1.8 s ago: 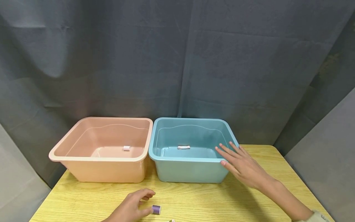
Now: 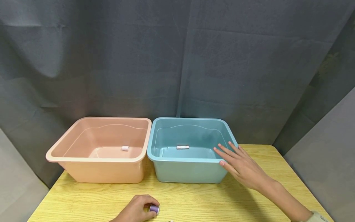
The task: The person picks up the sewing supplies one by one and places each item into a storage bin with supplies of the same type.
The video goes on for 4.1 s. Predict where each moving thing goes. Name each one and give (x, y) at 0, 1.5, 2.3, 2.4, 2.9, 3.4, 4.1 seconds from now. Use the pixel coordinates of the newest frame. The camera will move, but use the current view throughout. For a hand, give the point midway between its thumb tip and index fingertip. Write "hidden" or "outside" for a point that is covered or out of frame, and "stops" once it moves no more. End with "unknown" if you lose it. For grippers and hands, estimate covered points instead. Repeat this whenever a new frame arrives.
purple thread spool: (155, 210) (147, 190) (138, 173) (136, 170) (127, 155) (121, 146) (118, 137)
left hand: (164, 208) (157, 190) (147, 173) (145, 170) (136, 155) (130, 146) (128, 138)

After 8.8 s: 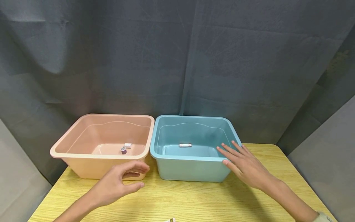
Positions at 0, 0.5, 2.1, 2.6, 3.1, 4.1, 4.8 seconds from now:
maroon thread spool: hidden hidden hidden hidden hidden (134, 166) (120, 141)
left hand: (153, 174) (164, 197) unknown

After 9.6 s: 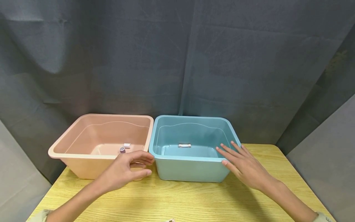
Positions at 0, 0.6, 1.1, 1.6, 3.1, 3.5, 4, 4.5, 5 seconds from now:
yellow thread spool: hidden hidden hidden hidden hidden (190, 220) (186, 210) (175, 187) (158, 163)
left hand: (159, 164) (175, 187) (186, 205) (195, 219) outside outside (193, 209) (180, 185) (164, 162)

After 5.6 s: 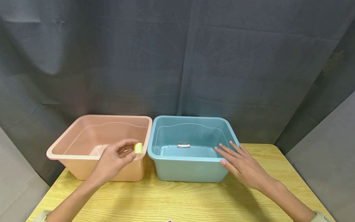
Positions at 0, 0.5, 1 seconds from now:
yellow thread spool: (138, 148) (126, 141) (121, 135)
left hand: (144, 148) (133, 140) (128, 135)

